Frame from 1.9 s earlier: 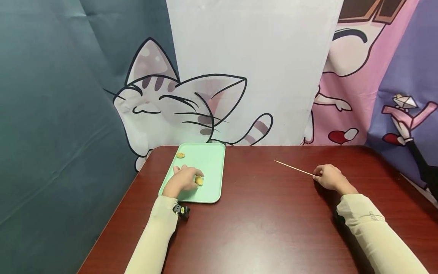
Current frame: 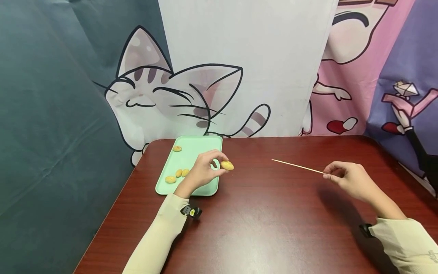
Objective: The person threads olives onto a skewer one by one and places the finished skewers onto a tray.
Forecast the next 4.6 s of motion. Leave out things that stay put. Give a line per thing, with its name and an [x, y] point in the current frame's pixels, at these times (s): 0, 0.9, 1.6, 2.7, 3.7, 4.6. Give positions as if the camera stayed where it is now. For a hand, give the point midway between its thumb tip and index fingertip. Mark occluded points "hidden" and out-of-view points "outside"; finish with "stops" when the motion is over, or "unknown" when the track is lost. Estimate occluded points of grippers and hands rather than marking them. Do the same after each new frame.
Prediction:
thin wooden skewer: [312, 170] [304, 180] [298, 181] stops
yellow-green olive: [227, 165] [240, 168] [245, 169] stops
left hand: [228, 166] [240, 171] [244, 171] stops
right hand: [326, 176] [318, 186] stops

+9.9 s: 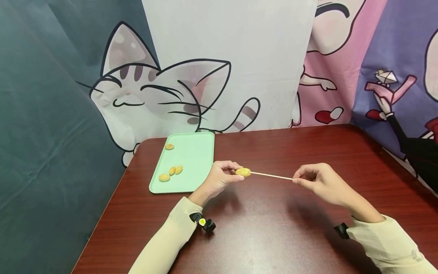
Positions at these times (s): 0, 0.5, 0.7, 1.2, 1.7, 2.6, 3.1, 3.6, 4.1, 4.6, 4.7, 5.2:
thin wooden skewer: [281, 177] [279, 176] [278, 176] [276, 176] [274, 176] [270, 178] [268, 176] [266, 176] [263, 174] stops
right hand: [295, 183] [292, 182] [291, 182] [289, 181] [287, 182] [282, 183] [282, 182] [279, 181] [275, 179] [272, 179] stops

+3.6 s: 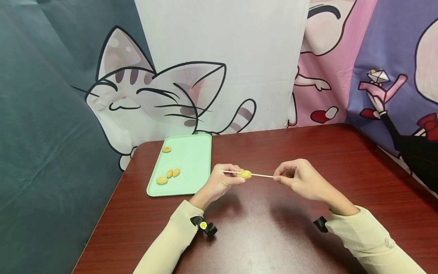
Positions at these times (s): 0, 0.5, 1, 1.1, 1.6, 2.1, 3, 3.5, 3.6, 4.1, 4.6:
thin wooden skewer: [263, 176] [259, 174] [258, 174] [258, 174] [256, 174] [256, 175] [257, 174] [256, 172] [257, 172] [255, 168] [255, 167]
left hand: [243, 179] [244, 178] [245, 178] [245, 179] [244, 179] [246, 179] [249, 179] [246, 176] [246, 175] [244, 170] [245, 170]
right hand: [276, 181] [271, 179] [269, 179] [269, 179] [266, 178] [265, 178] [262, 178] [266, 177] [271, 177] [285, 178] [289, 176]

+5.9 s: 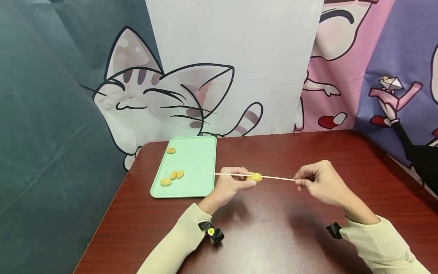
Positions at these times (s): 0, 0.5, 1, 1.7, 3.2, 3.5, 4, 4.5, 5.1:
thin wooden skewer: [256, 176] [255, 177] [252, 178] [247, 177] [243, 167] [241, 166] [248, 159] [254, 162] [259, 169]
yellow-green olive: [255, 177] [257, 178] [260, 180] [263, 181] [263, 173] [261, 172] [269, 167] [276, 169] [280, 175]
left hand: [254, 181] [257, 183] [259, 184] [263, 184] [264, 175] [262, 174] [239, 174] [197, 167] [180, 174]
right hand: [297, 183] [297, 184] [294, 186] [288, 186] [277, 181] [273, 178] [280, 172] [287, 174] [291, 180]

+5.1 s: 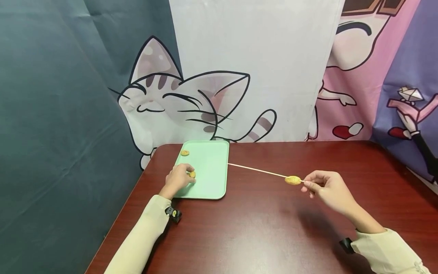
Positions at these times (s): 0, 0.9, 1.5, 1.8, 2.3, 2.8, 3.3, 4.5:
thin wooden skewer: [272, 174] [277, 178] [280, 180] [284, 177] [285, 179] [287, 179] [290, 182] [292, 183]
yellow-green olive: [293, 180] [298, 184] [300, 186] [304, 184] [306, 185] [308, 186] [312, 187] [314, 189]
yellow-green olive: [192, 174] [198, 174] [221, 168] [226, 166] [234, 169] [237, 172] [237, 174] [238, 177]
left hand: [193, 175] [198, 175] [220, 170] [226, 168] [232, 171] [236, 174] [239, 176] [239, 179]
right hand: [304, 186] [309, 189] [312, 190] [316, 189] [318, 189] [321, 190] [325, 191] [328, 193]

